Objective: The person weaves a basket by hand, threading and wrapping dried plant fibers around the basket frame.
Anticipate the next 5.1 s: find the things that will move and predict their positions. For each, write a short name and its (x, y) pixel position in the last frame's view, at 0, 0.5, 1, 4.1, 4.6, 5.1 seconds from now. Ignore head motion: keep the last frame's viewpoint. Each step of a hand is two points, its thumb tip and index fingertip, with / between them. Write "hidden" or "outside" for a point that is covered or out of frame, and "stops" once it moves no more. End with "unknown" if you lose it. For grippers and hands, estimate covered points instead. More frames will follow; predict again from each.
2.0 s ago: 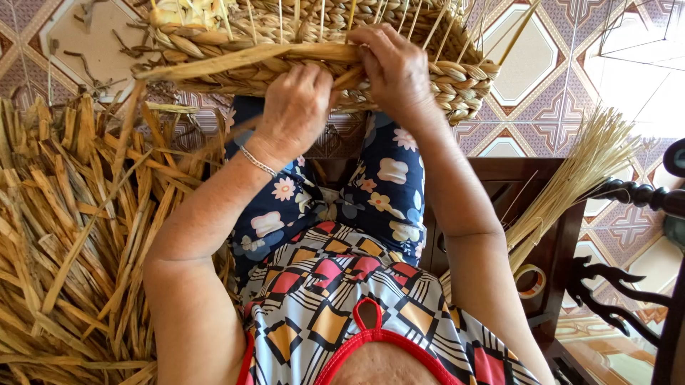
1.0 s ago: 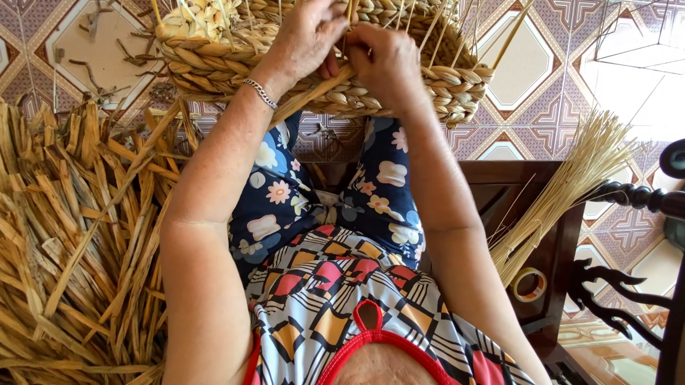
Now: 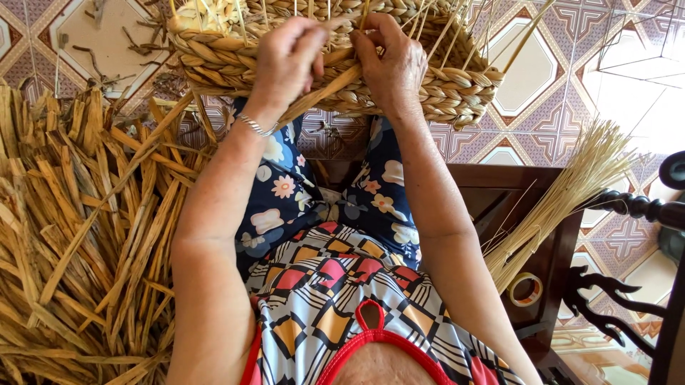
woven basket with upright spokes: (337, 59) (344, 60) (341, 62) (347, 50) (347, 50) (361, 50)
long dried fiber strand: (319, 94) (318, 104) (317, 121) (287, 94) stops
long pale dried fiber strand: hidden hidden hidden (218, 95) (194, 63) (214, 93)
left hand: (328, 32)/(330, 36) (305, 52)/(317, 67) (288, 70)/(300, 85) (243, 167)/(246, 166) outside/(147, 7) unknown
right hand: (358, 33)/(365, 25) (375, 24)/(372, 24) (362, 51)/(369, 38) (255, 70)/(213, 90) (249, 136)/(238, 127) (401, 13)/(393, 12)

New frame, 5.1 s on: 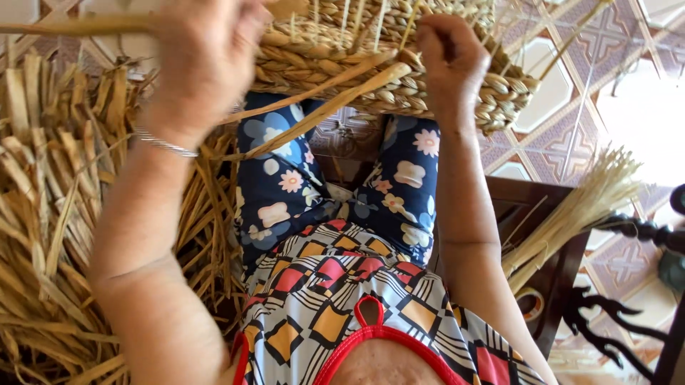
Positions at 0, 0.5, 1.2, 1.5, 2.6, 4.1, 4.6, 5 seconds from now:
woven basket with upright spokes: (385, 59) (376, 54) (372, 56) stops
long dried fiber strand: (324, 110) (284, 78) (361, 73) (275, 94) (364, 54) (242, 58) (273, 57) (312, 54)
long pale dried fiber strand: (240, 90) (248, 117) (222, 65) (292, 3) (314, 121) (353, 81) (320, 92) (306, 37)
right hand: (433, 27)/(425, 25) (409, 45)/(407, 37) (393, 48)/(390, 51) (396, 53)/(392, 53) (386, 38)/(389, 50) (381, 37)/(379, 27) (395, 30)/(407, 4) (365, 59)/(362, 43)

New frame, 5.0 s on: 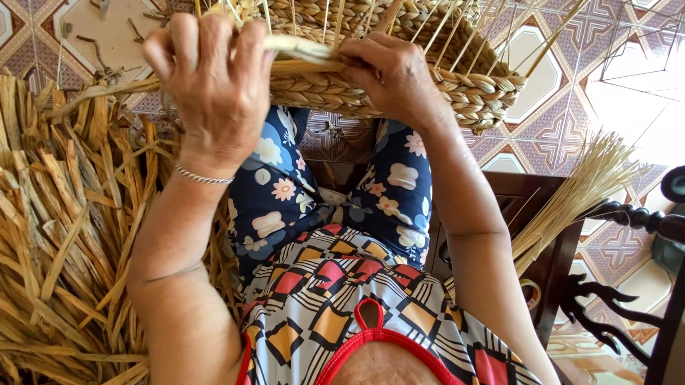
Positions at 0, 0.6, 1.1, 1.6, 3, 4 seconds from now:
woven basket with upright spokes: (359, 62) (365, 59) (362, 61) (361, 59) (376, 76) (306, 57)
long dried fiber strand: (284, 68) (205, 82) (281, 86) (323, 29) (297, 77) (227, 57)
long pale dried fiber strand: (289, 46) (340, 11) (270, 23) (302, 110) (307, 126) (307, 126)
left hand: (268, 28)/(258, 22) (331, 15)/(335, 29) (331, 78)/(335, 77) (307, 44)/(302, 22) (269, 77)/(239, 88) (243, 82)/(229, 83)
right hand: (349, 64)/(344, 49) (368, 45)/(365, 43) (340, 46)/(345, 49) (356, 41)/(351, 45) (517, 73)/(541, 64) (509, 228)/(512, 232)

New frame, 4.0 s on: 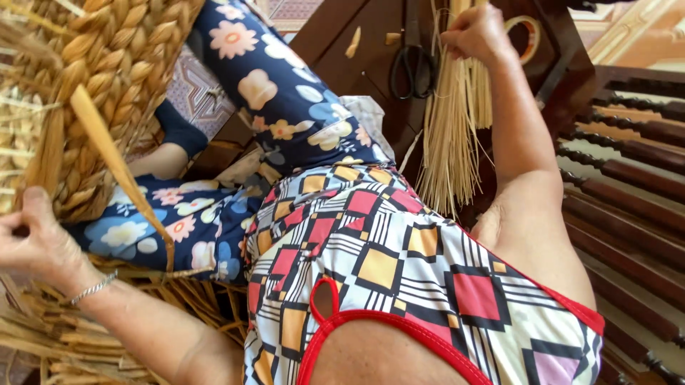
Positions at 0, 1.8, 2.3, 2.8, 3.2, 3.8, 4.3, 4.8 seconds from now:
woven basket with upright spokes: (91, 86) (131, 62) (114, 67) (92, 73) (68, 79) (68, 79) (55, 86) (51, 88)
black-handled scissors: (410, 59) (193, 85) (154, 86) (167, 84) (396, 26) (410, 110) hidden hidden
long dried fiber strand: (45, 155) hidden hidden hidden hidden (31, 233) (49, 157) (33, 171)
long pale dried fiber strand: (116, 166) (116, 166) (116, 166) (116, 166) (116, 166) (116, 166) (122, 184) (108, 193)
left hand: (79, 162)/(73, 175) (47, 56)/(60, 68) unknown
right hand: (444, 36)/(451, 36) (254, 124)/(207, 52) (221, 101)/(171, 49) (229, 98)/(193, 51) (391, 42)/(407, 10) (410, 75)/(424, 70) (53, 81)/(62, 72) (19, 74)/(17, 45)

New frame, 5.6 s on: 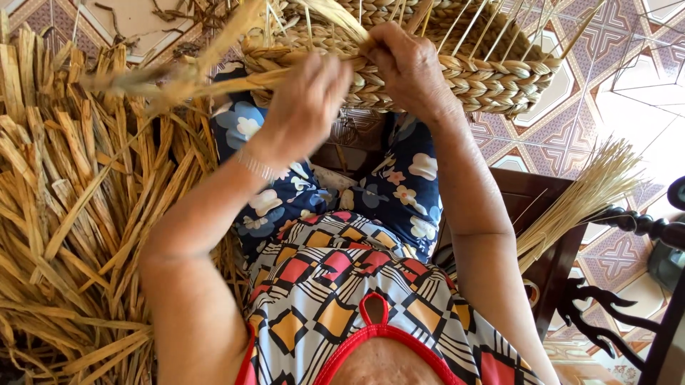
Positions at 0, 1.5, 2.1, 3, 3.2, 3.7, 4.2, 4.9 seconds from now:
long dried fiber strand: (321, 11) (172, 91) (184, 96) (295, 74) (272, 76) (135, 90) (199, 85) (279, 51)
long pale dried fiber strand: (241, 83) (281, 82) (264, 57) (298, 137) (291, 133) (278, 62) (312, 17) (280, 105)
left hand: (343, 89)/(351, 71) (291, 110)/(288, 75) (339, 24)/(328, 13) (265, 83)/(263, 86) (229, 64)/(227, 63) (255, 51)/(250, 57) (330, 23)/(323, 21) (260, 47)/(246, 41)
right hand: (373, 46)/(370, 44) (345, 43)/(340, 35) (358, 43)/(355, 43) (350, 32)/(352, 44) (346, 32)/(354, 32) (327, 55)/(323, 42) (344, 44)/(341, 46) (323, 36)/(332, 47)

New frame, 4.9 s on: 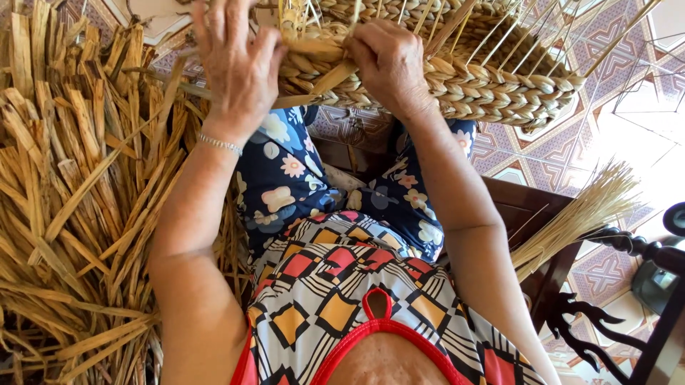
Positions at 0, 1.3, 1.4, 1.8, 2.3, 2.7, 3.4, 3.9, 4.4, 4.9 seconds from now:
long dried fiber strand: (305, 46) (236, 72) (235, 76) (254, 116) (306, 53) (256, 53) (271, 51) (202, 79) (295, 38) (184, 77)
long pale dried fiber strand: (300, 99) (288, 10) (301, 24) (273, 23) (307, 98) (274, 103) (253, 30) (281, 2) (262, 125) (280, 99)
left hand: (286, 40)/(274, 33) (338, 28)/(336, 12) (343, 22)/(337, 11) (345, 101)/(341, 96) (288, 50)/(271, 63) (209, 49)/(191, 57) (258, 24)/(238, 13) (330, 13)/(329, 14) (315, 42)/(308, 20) (287, 49)/(279, 61)
right hand: (349, 36)/(356, 48) (359, 42)/(356, 43) (359, 39)/(355, 39) (345, 40)/(344, 43) (347, 31)/(354, 43) (348, 30)/(355, 33) (325, 52)/(326, 38) (347, 39)/(346, 43) (326, 43)/(331, 48) (334, 29)/(341, 44)

